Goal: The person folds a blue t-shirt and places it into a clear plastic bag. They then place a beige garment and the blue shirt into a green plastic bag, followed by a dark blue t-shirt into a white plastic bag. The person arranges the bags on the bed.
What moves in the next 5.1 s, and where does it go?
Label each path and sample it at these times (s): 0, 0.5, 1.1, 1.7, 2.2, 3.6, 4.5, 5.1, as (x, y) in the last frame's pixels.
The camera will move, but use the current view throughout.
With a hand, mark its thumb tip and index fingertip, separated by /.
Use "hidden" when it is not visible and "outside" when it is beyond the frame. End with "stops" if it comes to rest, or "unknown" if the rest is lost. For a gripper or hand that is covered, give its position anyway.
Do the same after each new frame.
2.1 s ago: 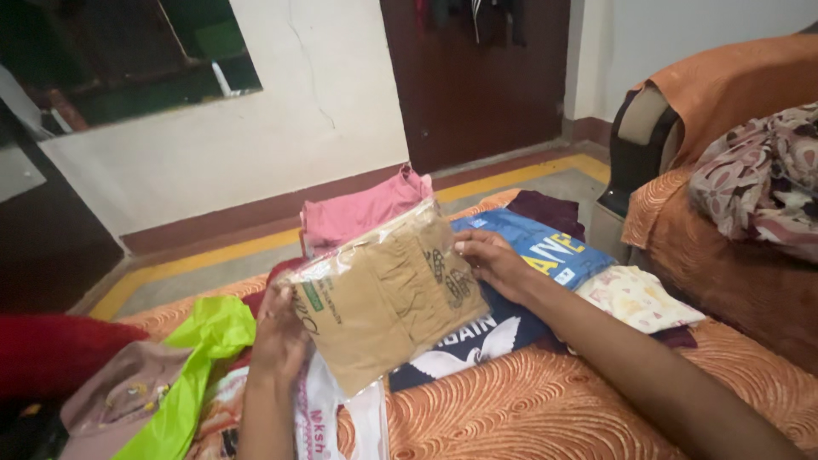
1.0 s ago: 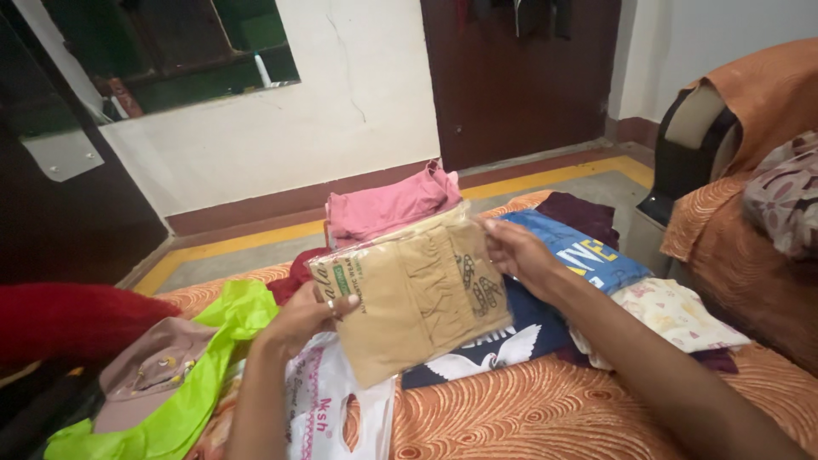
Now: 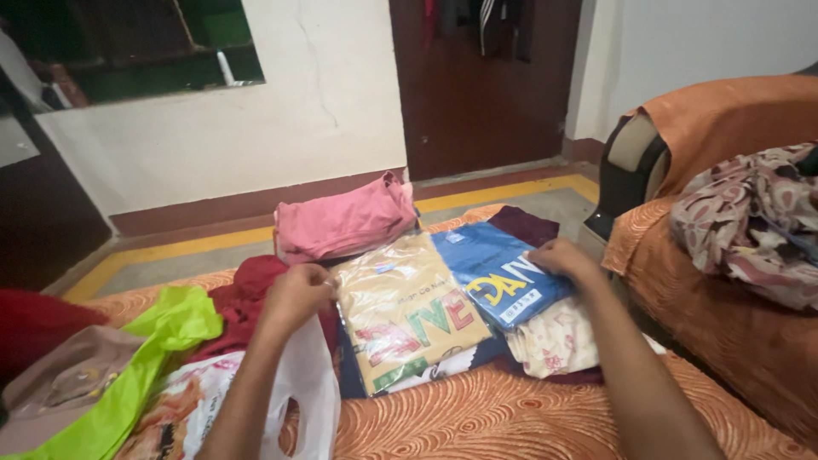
beige t-shirt in clear plastic packet: (409, 310) (351, 353) stops
blue t-shirt in clear plastic packet: (501, 272) (491, 155) (404, 313) (398, 310) (398, 310) (398, 310) (398, 310) (425, 333)
left hand: (334, 289)/(333, 290) (327, 292)/(337, 292) (325, 277)/(330, 263) (323, 242)/(325, 198) (326, 230)/(323, 203) (329, 248)/(317, 210) (324, 256)/(318, 226) (354, 285)/(345, 282)
right hand: (527, 257)/(539, 259) (563, 149)/(571, 140) (443, 291)/(450, 260) (381, 209)/(372, 188) (372, 218)/(368, 200) (346, 224)/(348, 205) (393, 213)/(394, 205) (425, 275)/(424, 265)

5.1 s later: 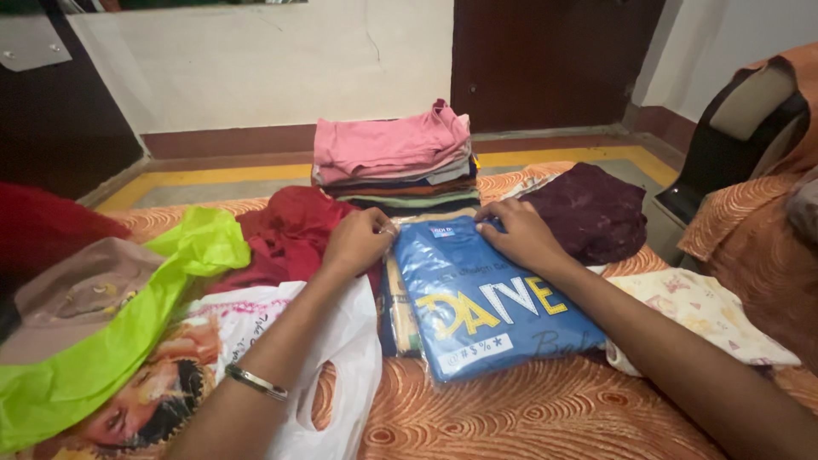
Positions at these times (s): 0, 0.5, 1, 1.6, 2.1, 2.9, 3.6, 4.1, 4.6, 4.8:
blue t-shirt in clear plastic packet: (486, 296) (487, 296) (490, 296) (469, 272) (494, 248) (500, 267) stops
white printed plastic bag: (217, 371) (217, 371) (217, 371) (217, 371) (217, 371) outside (333, 340) (264, 363) (72, 431) (50, 437)
left hand: (397, 231)/(387, 227) (398, 232)/(386, 237) (393, 226)/(389, 237) (381, 199)/(388, 213) (295, 179)/(309, 176) (159, 351)/(184, 327) (196, 292)/(208, 326) (183, 254)/(182, 251) (269, 214)/(256, 227) (349, 296)/(314, 219)
right hand: (481, 230)/(480, 218) (486, 226)/(490, 216) (488, 225)/(491, 214) (506, 205)/(497, 221) (522, 200)/(514, 210) (287, 345)/(270, 320) (463, 192)/(458, 181) (424, 226)/(412, 217) (332, 257)/(329, 230) (346, 265)/(338, 227)

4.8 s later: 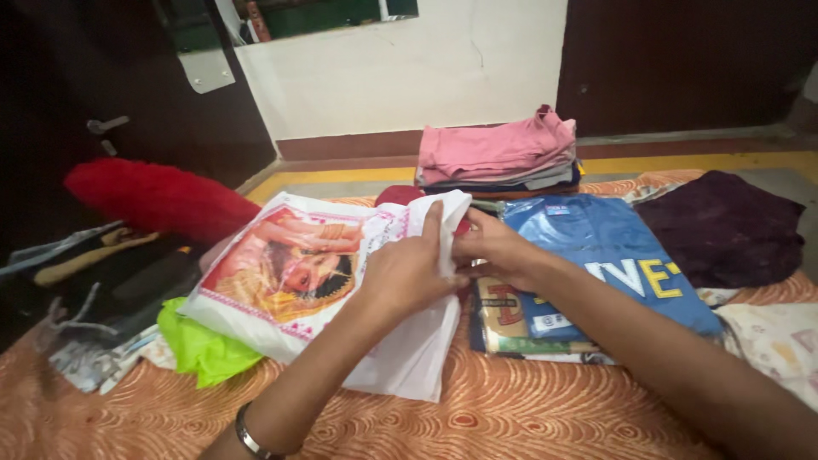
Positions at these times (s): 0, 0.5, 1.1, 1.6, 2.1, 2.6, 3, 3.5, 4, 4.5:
white printed plastic bag: (332, 284) (379, 278) (379, 283) (363, 292) (344, 298) (331, 311) (355, 281) (353, 279) (432, 349) (432, 349)
lime green plastic bag: (211, 345) (211, 345) (211, 345) (211, 345) (211, 345) (211, 345) (211, 345) (193, 344) (66, 297) (417, 249)
dusty pink cap: (242, 257) (242, 257) (242, 257) (242, 257) (242, 257) (242, 257) (215, 266) (252, 322) stops
left hand: (452, 278)/(427, 209) (325, 195)/(332, 175) (388, 256)/(399, 201) (360, 225)/(365, 196) (306, 249)/(315, 224) (256, 239)/(260, 244) (220, 277)/(207, 279) (239, 322)/(234, 325) (99, 54)/(129, 73) (364, 67)/(346, 69)
right hand: (450, 251)/(444, 219) (461, 260)/(441, 232) (455, 258)/(443, 240) (466, 220)/(447, 245) (470, 202)/(441, 229) (369, 297)/(356, 249) (369, 351)/(329, 321) (363, 339)/(328, 304) (338, 298)/(333, 247) (492, 170)/(481, 153)

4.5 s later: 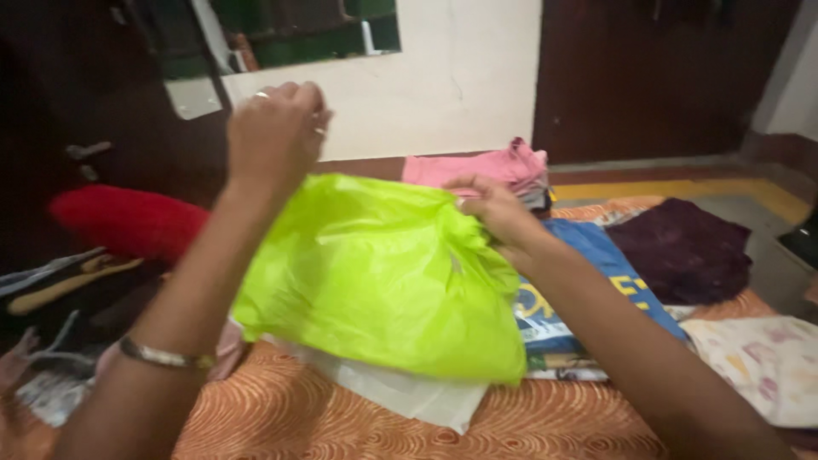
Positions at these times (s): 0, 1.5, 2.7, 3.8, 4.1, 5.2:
beige t-shirt in clear plastic packet: hidden hidden hidden (631, 235) (626, 238) (610, 244)
blue t-shirt in clear plastic packet: (601, 287) (529, 309) (591, 205) (556, 248) (537, 259) (541, 240)
lime green plastic bag: (383, 279) (333, 289) (355, 296) (363, 312) (353, 313) (376, 332)
left hand: (331, 111)/(314, 112) (381, 236)/(376, 234) (409, 250)/(411, 230) (468, 362)/(466, 331) (455, 305)/(437, 309) (485, 317)/(479, 306)
right hand: (453, 202)/(442, 187) (544, 281)/(546, 290) (636, 204)/(603, 204) (550, 249)/(544, 248) (549, 252)/(542, 251) (508, 281)/(510, 264)

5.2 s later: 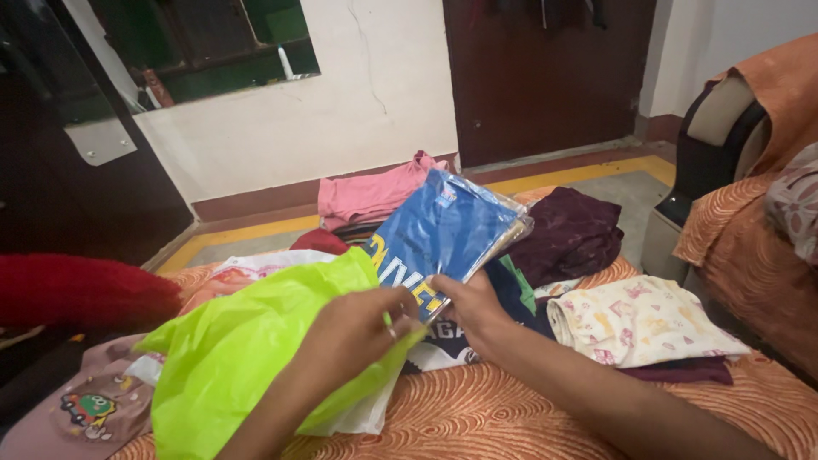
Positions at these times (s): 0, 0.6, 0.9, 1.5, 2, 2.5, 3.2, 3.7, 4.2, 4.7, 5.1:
blue t-shirt in clear plastic packet: (441, 240) (410, 250) (385, 265) (386, 313) (420, 305) (463, 233) hidden hidden hidden hidden hidden
white printed plastic bag: (358, 411) (358, 411) (358, 411) (358, 411) (358, 411) (358, 411) (358, 411) (358, 411) (248, 337) (237, 343) (196, 359)
lime green plastic bag: (262, 351) (251, 361) (220, 354) (207, 367) (287, 253) (400, 148) (536, 203) (562, 237) (539, 246) stops
navy Rise Again t-shirt: (467, 335) (467, 335) (467, 335) (467, 335) (467, 335) (467, 335) (467, 335) (467, 335) (467, 335) (419, 301) (472, 266)
left hand: (402, 320)/(398, 310) (325, 235)/(328, 241) (318, 221)/(318, 232) (333, 273)/(312, 275) (405, 236)/(406, 229) (383, 229)/(396, 212) (482, 319)/(505, 292) (425, 320)/(393, 276) (322, 294)/(336, 281) (318, 281)/(328, 277) (341, 248)/(386, 274)
right hand: (431, 282)/(435, 265) (398, 317)/(387, 301) (442, 298)/(401, 304) (418, 307)/(411, 301) (409, 313)/(398, 301) (448, 238)/(438, 226) (519, 195)/(500, 192) (532, 226)/(519, 229) (438, 360)/(413, 317) (433, 312)/(428, 302) (473, 230)/(464, 241)

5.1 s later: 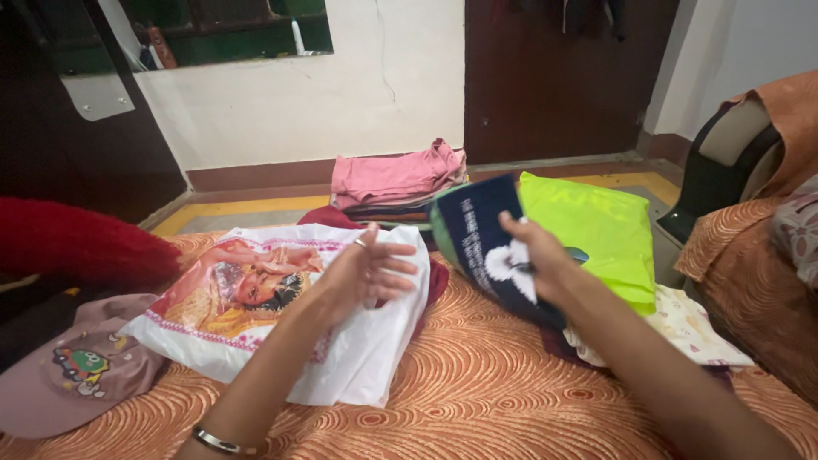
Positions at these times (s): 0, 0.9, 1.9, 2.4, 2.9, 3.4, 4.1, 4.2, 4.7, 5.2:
navy Rise Again t-shirt: (496, 253) (423, 261) (388, 299) (398, 272) (411, 246) (393, 305) (397, 270) (394, 254) (379, 352) (381, 359)
left hand: (368, 221)/(408, 252) (376, 243)/(381, 220) (344, 263)/(351, 259) (352, 226)/(364, 217) (358, 191)/(372, 181) (352, 285)/(358, 267) (341, 253)/(344, 241) (328, 251)/(347, 213) (321, 400)/(341, 360) (345, 396)/(346, 360)
right hand: (500, 218)/(487, 228) (482, 247)/(482, 246) (481, 266)/(489, 243) (468, 256)/(492, 246) (469, 243)/(435, 253) (437, 300)/(426, 286) (446, 276)/(435, 247) (452, 273)/(436, 240) (449, 379)/(415, 351) (418, 324)/(422, 288)

